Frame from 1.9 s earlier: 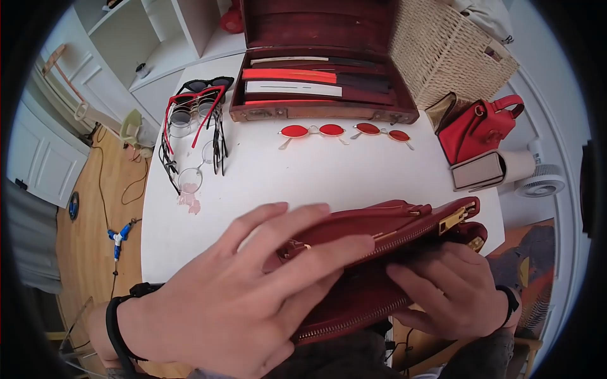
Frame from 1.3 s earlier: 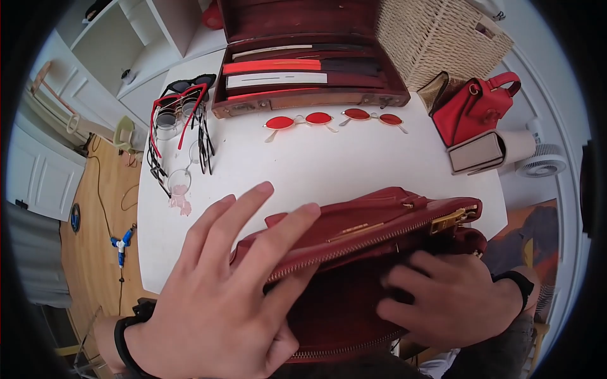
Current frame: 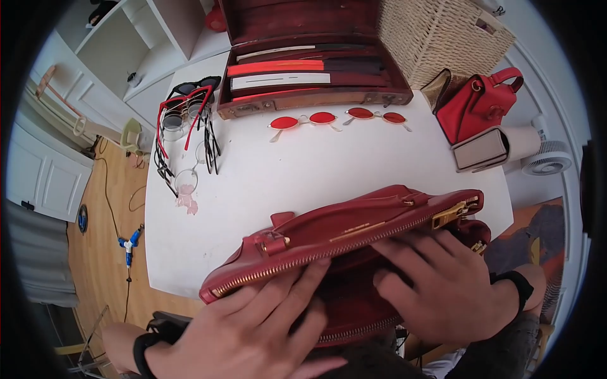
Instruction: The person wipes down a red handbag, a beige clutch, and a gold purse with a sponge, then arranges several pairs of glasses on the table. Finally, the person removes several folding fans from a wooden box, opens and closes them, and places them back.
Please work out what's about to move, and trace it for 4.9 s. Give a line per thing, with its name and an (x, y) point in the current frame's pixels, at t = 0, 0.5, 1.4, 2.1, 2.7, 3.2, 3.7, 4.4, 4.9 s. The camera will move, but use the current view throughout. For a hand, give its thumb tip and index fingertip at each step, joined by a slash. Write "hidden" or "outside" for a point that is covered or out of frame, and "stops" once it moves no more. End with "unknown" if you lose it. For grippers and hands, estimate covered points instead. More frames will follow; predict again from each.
large red leather handbag: (349, 258) (345, 260) (342, 263) (345, 272) (346, 275) (347, 268) (348, 276) (334, 273) (346, 264)
left hand: (309, 340)/(312, 305) (297, 329)/(311, 317) (310, 345)/(326, 297) (309, 336)/(320, 303) (309, 347)/(318, 312) (295, 342)/(318, 302) (298, 343)/(321, 303) (298, 331)/(300, 306) (326, 339)/(324, 294)
right hand: (397, 297)/(395, 283) (414, 314)/(379, 246) (412, 297)/(395, 270) (403, 303)/(404, 290) (413, 320)/(398, 301) (439, 322)/(446, 298) (462, 278)/(467, 258) (447, 281)/(453, 273) (419, 304)/(422, 285)

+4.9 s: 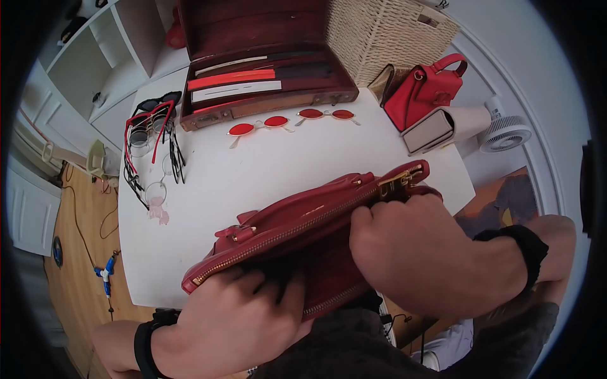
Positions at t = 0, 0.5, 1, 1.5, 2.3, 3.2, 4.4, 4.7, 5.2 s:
large red leather handbag: (308, 237) (306, 243) (306, 239) (304, 228) (314, 229) (322, 225) (289, 252) (284, 260) (282, 263)
left hand: (305, 314)/(294, 269) (306, 330)/(316, 283) (300, 333)/(301, 297) (304, 304)/(275, 272) (297, 279)/(317, 250) (295, 292)/(294, 283) (259, 353)/(254, 305) (240, 330)/(259, 310) (230, 325)/(249, 308)
right hand: (384, 265)/(382, 245) (402, 253)/(403, 237) (357, 281)/(358, 268) (322, 299)/(321, 284) (377, 284)/(361, 263) (386, 272)/(361, 250) (351, 290)/(324, 266) (361, 293)/(329, 269) (363, 289)/(343, 269)

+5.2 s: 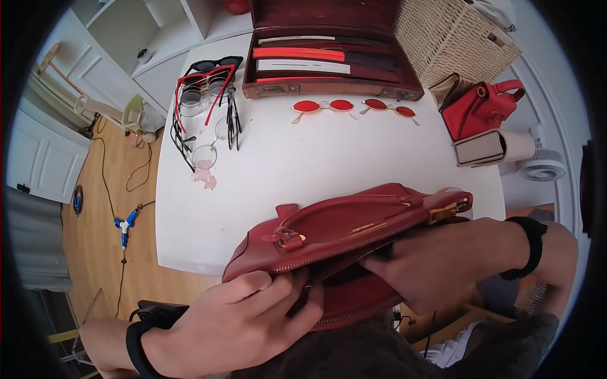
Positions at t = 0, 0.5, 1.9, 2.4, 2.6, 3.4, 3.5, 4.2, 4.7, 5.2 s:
large red leather handbag: (346, 251) (346, 258) (365, 228) (365, 225) (366, 222) (365, 228) (367, 227) (362, 225) (366, 225) (372, 230)
left hand: (284, 307)/(308, 291) (287, 322)/(313, 304) (315, 289)/(308, 279) (273, 297)/(277, 269) (262, 300)/(271, 270) (334, 302)/(354, 265) (330, 303)/(355, 264) (282, 307)/(278, 291) (276, 316)/(274, 298) (278, 320)/(272, 297)
right hand: (412, 286)/(395, 264) (403, 296)/(387, 278) (411, 264)/(421, 256) (421, 262)/(422, 254) (420, 258)/(425, 252) (435, 260)/(429, 238) (434, 260)/(429, 233) (354, 310)/(338, 282) (317, 306)/(311, 287) (319, 305)/(325, 288)

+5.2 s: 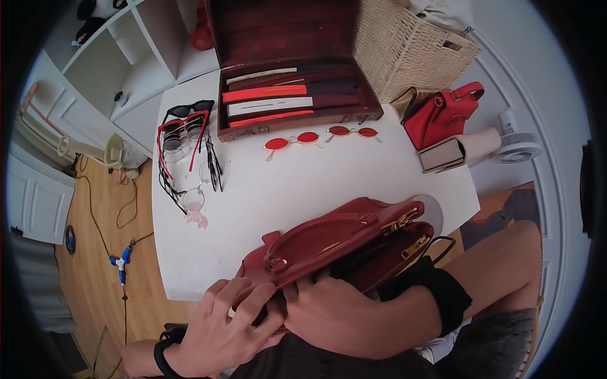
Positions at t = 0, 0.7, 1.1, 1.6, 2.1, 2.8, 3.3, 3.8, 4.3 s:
large red leather handbag: (340, 251) (344, 245) (334, 248) (325, 251) (328, 247) (327, 259) (342, 260) (345, 262) (365, 255)
left hand: (277, 329)/(270, 312) (282, 328)/(276, 315) (282, 331)/(279, 316) (280, 330)/(271, 314) (280, 330)/(269, 315) (283, 328)/(280, 311) (290, 337)/(302, 309) (290, 316)/(311, 298) (310, 300)/(307, 288)
right hand: (307, 313)/(310, 299) (319, 322)/(327, 306) (317, 317)/(319, 312) (325, 310)/(321, 306) (316, 312)/(325, 305) (380, 278)/(386, 275) (409, 269)/(410, 260) (416, 275)/(420, 269) (442, 236)/(424, 230)

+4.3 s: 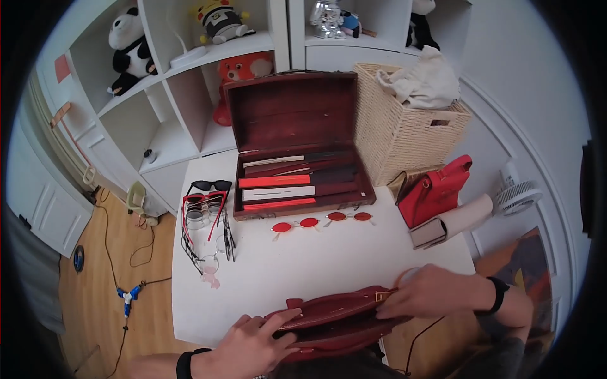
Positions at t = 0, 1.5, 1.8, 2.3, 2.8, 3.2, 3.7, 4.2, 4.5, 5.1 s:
large red leather handbag: (334, 322) (327, 306) (330, 307) (332, 308) (324, 301) (346, 299) (345, 306) (307, 256) (220, 217) (227, 248)
round orange and gray sponge: (408, 278) (407, 296) (416, 290) (416, 302) (363, 306) (347, 340) (416, 280) (421, 282) (355, 291) (353, 321)
left hand: (289, 350)/(287, 341) (302, 343)/(312, 333) (300, 340)/(295, 338) (298, 327)/(283, 304) (305, 314)/(288, 304) (326, 337)/(299, 308) (310, 344)/(323, 314) (262, 354)/(226, 312) (211, 360)/(168, 309) (232, 363)/(181, 328)
right hand: (405, 310)/(387, 305) (404, 322)/(413, 295) (411, 312)/(423, 293) (402, 322)/(426, 300) (368, 333)/(365, 314) (368, 348)/(350, 343) (421, 301)/(420, 282) (402, 307)/(404, 294) (353, 328)/(355, 296) (374, 330)/(357, 318)

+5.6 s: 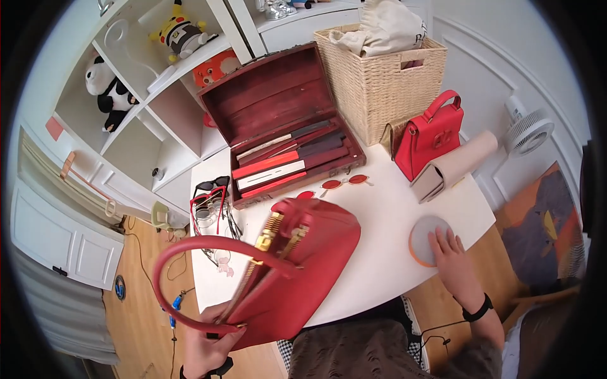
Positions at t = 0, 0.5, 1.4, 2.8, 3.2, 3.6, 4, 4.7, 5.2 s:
large red leather handbag: (289, 270) (305, 263) (305, 243) (298, 238) stops
round orange and gray sponge: (431, 241) (428, 241) (425, 242) (412, 249) (412, 249) (407, 250) (431, 228) (421, 245) (425, 238)
beige clutch: (453, 167) (453, 167) (453, 167) (479, 201) (352, 311) (332, 295) (334, 280) (350, 285) (363, 292)
left hand: (243, 332)/(225, 301) (259, 299)/(260, 267) (241, 264)/(260, 254) (271, 327)/(260, 311) (322, 352)/(291, 312) (304, 332)/(267, 300) (306, 318)/(274, 288) (324, 317)/(292, 284) (322, 320)/(304, 294)
right hand: (443, 256)/(436, 235) (442, 267)/(435, 238) (435, 270)/(432, 236) (504, 219)/(510, 189) (368, 319)/(341, 309) (394, 280)/(386, 233) (434, 248)/(436, 218) (418, 266)/(410, 243) (425, 269)/(426, 256)

